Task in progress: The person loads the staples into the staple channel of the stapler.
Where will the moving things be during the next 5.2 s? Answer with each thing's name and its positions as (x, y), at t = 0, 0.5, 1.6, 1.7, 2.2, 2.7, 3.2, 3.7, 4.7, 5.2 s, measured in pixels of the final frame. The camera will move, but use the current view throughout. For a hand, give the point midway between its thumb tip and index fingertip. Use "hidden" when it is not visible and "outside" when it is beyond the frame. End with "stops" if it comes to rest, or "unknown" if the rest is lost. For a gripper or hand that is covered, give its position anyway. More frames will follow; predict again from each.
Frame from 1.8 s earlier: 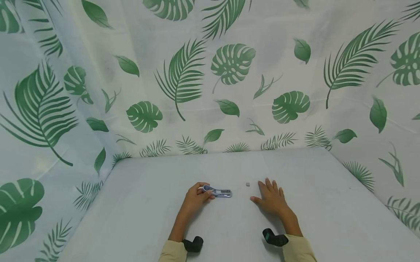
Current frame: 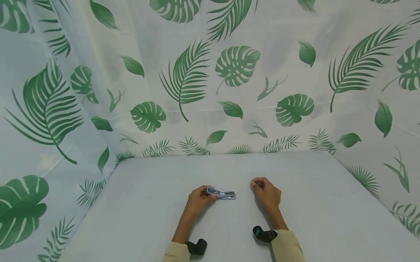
small strip of staples: (252, 183) (251, 183) (236, 189) (234, 190) (229, 192) stops
right hand: (261, 182) (259, 182) (243, 188) (241, 190) (237, 192) stops

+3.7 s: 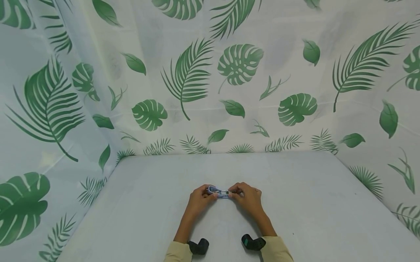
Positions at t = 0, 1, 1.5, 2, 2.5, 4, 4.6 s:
left hand: (223, 191) (223, 191) (223, 191) (223, 191) (223, 191) (230, 186) (237, 188)

